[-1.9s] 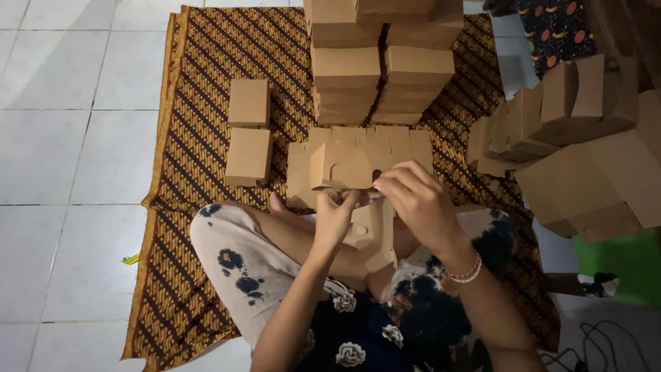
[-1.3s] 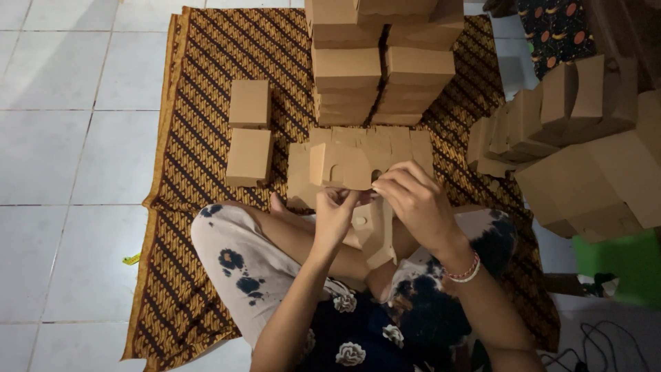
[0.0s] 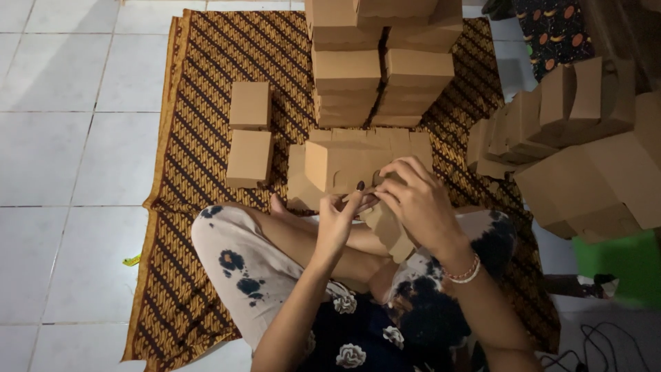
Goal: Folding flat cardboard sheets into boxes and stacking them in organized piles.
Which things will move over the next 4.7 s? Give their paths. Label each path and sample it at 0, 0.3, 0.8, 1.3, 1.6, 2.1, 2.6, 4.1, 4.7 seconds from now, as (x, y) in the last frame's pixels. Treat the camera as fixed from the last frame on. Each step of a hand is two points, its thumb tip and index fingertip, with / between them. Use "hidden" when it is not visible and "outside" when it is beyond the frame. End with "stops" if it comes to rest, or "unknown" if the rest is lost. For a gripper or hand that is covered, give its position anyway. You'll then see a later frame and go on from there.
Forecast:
brown cardboard box: (355, 176) (355, 181) (357, 180) (311, 170) (312, 169) (312, 166) (327, 161) (342, 184) (335, 184)
left hand: (367, 189)/(367, 187) (370, 191)/(368, 191) (373, 193)/(370, 199) (327, 172)/(303, 164) (328, 173)/(312, 163) (327, 170)/(306, 158) (330, 163)/(311, 152) (377, 174)/(383, 172) (367, 172)/(372, 169)
right hand: (375, 188)/(384, 189) (381, 190)/(386, 192) (385, 191)/(396, 175) (395, 179)/(394, 168) (384, 176)/(383, 157) (393, 176)/(394, 169) (404, 160)/(405, 161) (373, 155)/(385, 146) (367, 156)/(379, 145)

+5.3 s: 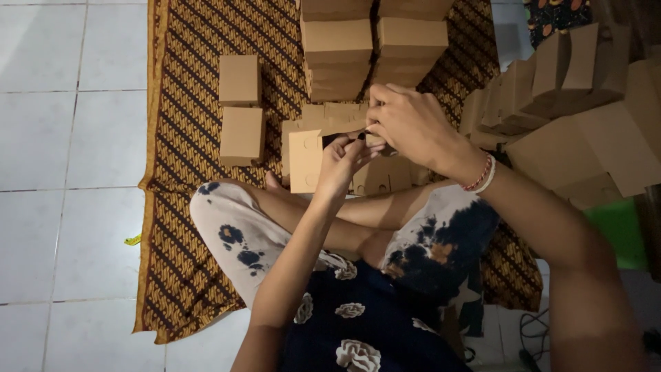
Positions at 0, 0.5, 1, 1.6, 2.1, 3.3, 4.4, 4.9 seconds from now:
brown cardboard box: (335, 153) (333, 153) (333, 151) (332, 149) (331, 146) (354, 135) (381, 115) (366, 119)
left hand: (363, 141)/(367, 138) (362, 143)/(360, 137) (364, 145)/(363, 141) (365, 147)/(365, 142) (364, 145)/(362, 138) (316, 127)/(318, 127) (259, 145)/(267, 124) (321, 164)/(318, 151)
right hand: (359, 124)/(372, 116) (359, 124)/(373, 115) (363, 130)/(374, 121) (379, 117)/(381, 122) (378, 114)/(378, 125) (384, 138)/(414, 90) (456, 102)/(466, 68) (441, 108)/(457, 70)

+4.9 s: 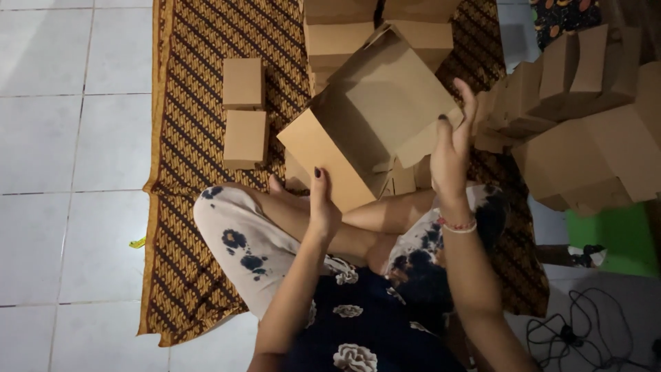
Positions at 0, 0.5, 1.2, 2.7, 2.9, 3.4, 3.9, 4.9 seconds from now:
brown cardboard box: (367, 124) (367, 125) (359, 142) (331, 144) (330, 142) (356, 139) (351, 170) (368, 188)
left hand: (321, 169)/(318, 155) (327, 177)/(334, 169) (341, 174)/(333, 160) (325, 165)/(322, 149) (322, 161)/(315, 148) (279, 146)/(285, 132) (289, 168)/(276, 134) (340, 196)/(325, 162)
right hand: (443, 113)/(458, 75) (441, 121)/(452, 83) (432, 148)/(429, 115) (377, 157)/(362, 141) (369, 176)/(361, 143) (383, 181)/(389, 154) (396, 199)/(376, 194) (402, 203)/(412, 181)

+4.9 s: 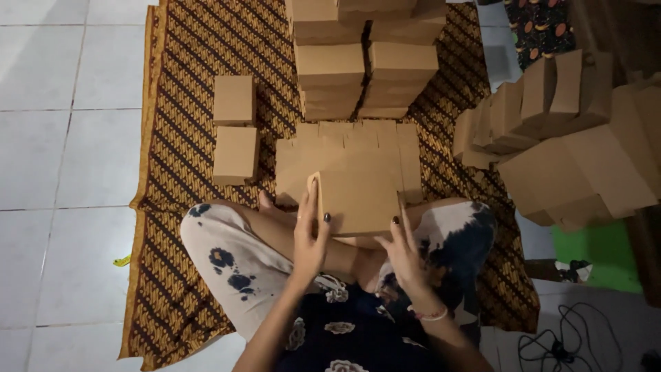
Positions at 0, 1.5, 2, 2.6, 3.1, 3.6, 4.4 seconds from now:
brown cardboard box: (358, 203) hidden hidden outside outside outside outside
die-cut brown cardboard box sheet: (349, 155) (349, 155) (349, 155) (349, 155) (349, 155) (349, 155) (349, 168)
left hand: (331, 211)/(316, 178) (315, 238)/(309, 228) (315, 237)/(309, 227) (315, 237)/(309, 228) (313, 238)/(308, 231) (314, 240)/(307, 229) (316, 241)/(313, 235)

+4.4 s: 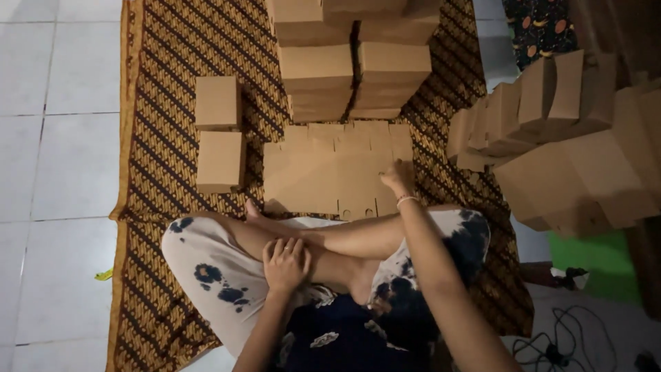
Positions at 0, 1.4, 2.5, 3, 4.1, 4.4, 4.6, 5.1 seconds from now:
die-cut brown cardboard box sheet: (339, 170) (323, 171) (299, 231) (326, 241) (309, 210) (301, 216) stops
left hand: (306, 247)/(303, 241) (307, 248)/(304, 243) (276, 243)/(253, 223) (289, 261)/(308, 239) (323, 239)/(314, 221) (331, 239)/(330, 226) (335, 240)/(332, 227) (329, 238)/(332, 228)
right hand: (381, 171)/(396, 167) (370, 153)/(376, 140) (313, 266)/(292, 243) (341, 194)/(333, 177) (374, 215)/(375, 221) (356, 218)/(362, 225) (353, 219)/(356, 226) (353, 221)/(356, 228)

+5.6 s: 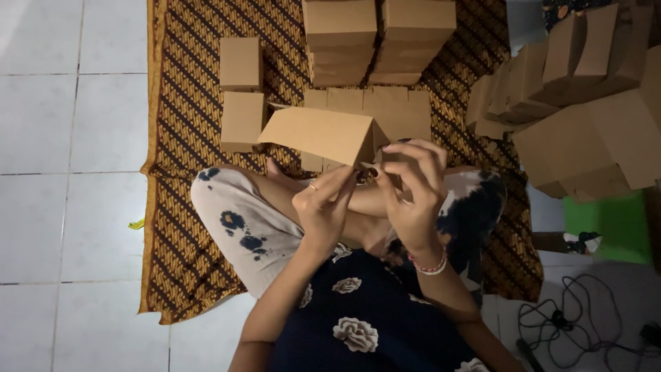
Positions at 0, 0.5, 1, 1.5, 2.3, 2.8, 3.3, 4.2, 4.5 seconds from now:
die-cut brown cardboard box sheet: (333, 135) (332, 141) (332, 145) (331, 142) (389, 145) (350, 139) (336, 142) (345, 156) (342, 150)
left hand: (352, 175)/(355, 165) (355, 174)/(360, 167) (364, 181)/(362, 165) (372, 182)/(366, 161) (323, 164)/(333, 158) (374, 201)/(364, 191) (375, 198)/(367, 187) (380, 175)/(369, 178) (379, 165)/(380, 182)
right hand: (376, 162)/(379, 170) (377, 163)/(381, 171) (386, 162)/(386, 171) (369, 165)/(376, 164) (476, 139)/(475, 145) (469, 143)/(473, 116) (373, 207)/(378, 197) (394, 156)/(397, 159) (389, 161)/(394, 164)

